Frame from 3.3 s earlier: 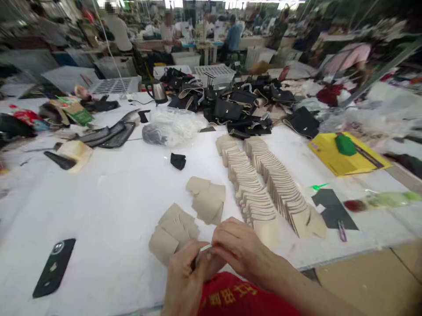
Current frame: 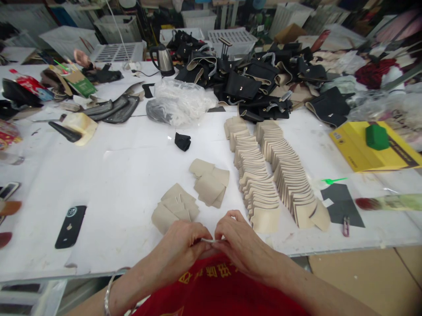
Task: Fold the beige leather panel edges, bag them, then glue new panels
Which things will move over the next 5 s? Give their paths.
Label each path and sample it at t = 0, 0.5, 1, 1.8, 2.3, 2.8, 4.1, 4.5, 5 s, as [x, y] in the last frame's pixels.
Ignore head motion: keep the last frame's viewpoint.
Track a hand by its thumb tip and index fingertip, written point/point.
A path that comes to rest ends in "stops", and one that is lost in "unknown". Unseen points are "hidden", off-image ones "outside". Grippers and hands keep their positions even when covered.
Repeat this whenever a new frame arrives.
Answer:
beige leather panel: [210, 247] [213, 244] [214, 245] [210, 243] [211, 232] [211, 233] [212, 215] [213, 231] [205, 239]
left hand: [210, 243]/[214, 254] [208, 240]/[211, 252] [210, 235]/[212, 249] [212, 241]/[209, 253] [202, 248]/[214, 248] [197, 267]/[210, 256] [213, 229]/[217, 226] [209, 229]/[218, 223] [210, 221]/[211, 223]
right hand: [218, 238]/[218, 246] [216, 241]/[219, 244] [218, 239]/[223, 246] [214, 239]/[218, 245] [240, 235]/[236, 239] [239, 235]/[236, 232] [226, 220]/[217, 224] [219, 217]/[214, 224] [211, 224]/[211, 232]

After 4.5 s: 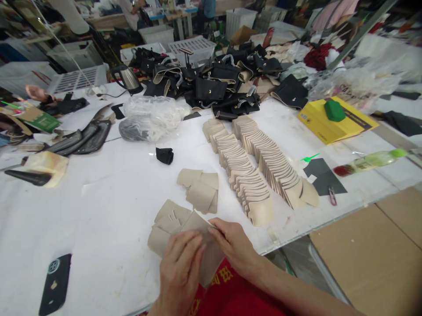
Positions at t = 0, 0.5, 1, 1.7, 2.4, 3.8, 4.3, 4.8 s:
beige leather panel: [205, 246] [198, 257] [200, 256] [190, 270] [142, 242] [158, 233] hidden hidden
beige leather panel: hidden hidden hidden hidden [182, 239] [182, 239] [179, 239] [188, 233]
left hand: [199, 245]/[206, 237] [199, 236]/[201, 238] [201, 240]/[202, 235] [185, 248]/[188, 255] [137, 239]/[136, 242] [173, 245]/[153, 240] unknown
right hand: [210, 228]/[207, 236] [202, 238]/[204, 247] [206, 237]/[209, 248] [200, 250]/[202, 261] [190, 230]/[189, 229] [181, 215]/[183, 213] [184, 236]/[187, 238] [197, 229]/[200, 232]

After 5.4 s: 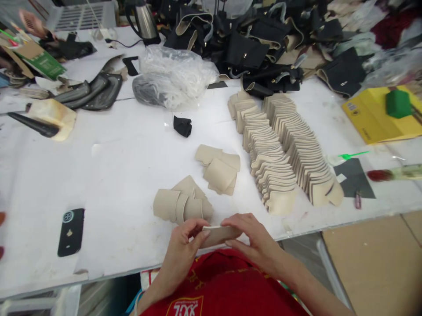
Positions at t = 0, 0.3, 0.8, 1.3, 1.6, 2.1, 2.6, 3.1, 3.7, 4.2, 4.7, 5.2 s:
beige leather panel: [220, 235] [239, 261] [263, 307] [260, 283] [271, 278] [252, 238] [281, 299] [288, 294] [295, 272] outside outside outside
left hand: [209, 231]/[209, 232] [235, 261]/[234, 255] [264, 284]/[255, 294] [259, 292]/[253, 272] [265, 289]/[263, 289] [264, 280]/[286, 275] [265, 271]/[272, 270] [274, 294]/[292, 304] [278, 278]/[280, 253] outside/[305, 285] outside outside
right hand: [227, 241]/[223, 229] [239, 258]/[236, 258] [260, 285]/[258, 291] [272, 280]/[264, 285] [290, 281]/[277, 273] [282, 280]/[266, 253] [297, 285]/[278, 280] [293, 292]/[286, 283] [322, 261]/[305, 262] [328, 309]/[321, 290] [297, 310]/[298, 312] outside

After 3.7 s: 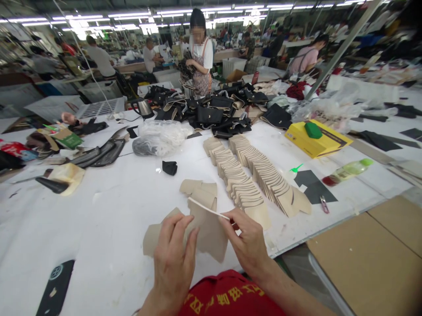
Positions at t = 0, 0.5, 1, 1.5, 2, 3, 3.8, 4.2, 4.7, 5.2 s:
beige leather panel: [208, 228] [213, 252] [214, 267] [216, 276] [217, 280] [213, 289] [217, 280] [212, 296] [211, 291] [212, 270]
left hand: [197, 230]/[197, 217] [208, 236]/[213, 234] [212, 254]/[210, 267] [211, 269]/[218, 277] [207, 274]/[216, 282] [208, 284]/[214, 285] [211, 301]/[217, 302] [209, 288]/[209, 295] [210, 274]/[206, 291] [207, 267]/[207, 282]
right hand: [221, 220]/[218, 225] [214, 235]/[203, 221] [222, 261]/[217, 257] [224, 272]/[221, 268] [223, 276]/[220, 272] [221, 279]/[222, 289] [219, 299]/[224, 305] [219, 294]/[220, 292] [219, 277]/[221, 283] [220, 259]/[217, 268]

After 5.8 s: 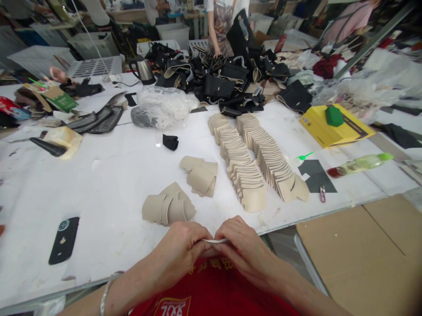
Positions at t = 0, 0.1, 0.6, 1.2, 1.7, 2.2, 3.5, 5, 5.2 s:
beige leather panel: [212, 248] [213, 248] [214, 248] [206, 247] [193, 244] [177, 232] [169, 207] hidden hidden
stack of beige leather panels: [170, 205] [170, 205] [170, 205] [170, 205] [170, 205] [170, 205] [172, 206] [154, 222] [153, 222]
left hand: [208, 242]/[208, 258] [210, 243]/[210, 258] [211, 242]/[211, 243] [206, 236]/[203, 251] [182, 233]/[181, 245] [176, 231]/[173, 244] [160, 211]/[148, 197] [141, 215]/[149, 214] [140, 215]/[150, 214]
right hand: [219, 244]/[219, 249] [218, 244]/[220, 249] [218, 243]/[223, 251] [209, 238]/[212, 249] [210, 241]/[213, 252] [174, 240]/[180, 247] [179, 191]/[185, 194] [156, 215]/[158, 209] [156, 215]/[158, 210]

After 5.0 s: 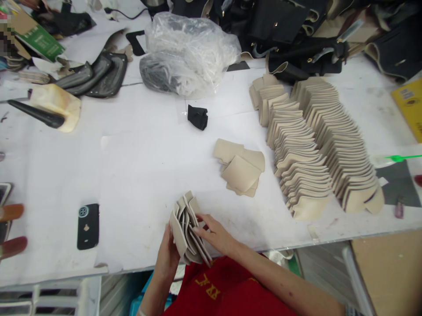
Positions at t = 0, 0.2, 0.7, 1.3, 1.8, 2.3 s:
stack of beige leather panels: [189, 230] [187, 229] [187, 228] [218, 228] [301, 293] outside
left hand: [173, 223]/[180, 217] [172, 223]/[181, 216] [175, 220]/[186, 214] [203, 214]/[213, 210] [287, 261]/[301, 273] outside
right hand: [195, 230]/[193, 216] [193, 228]/[192, 215] [192, 224]/[192, 207] [229, 231]/[226, 209] [326, 308]/[310, 279] outside

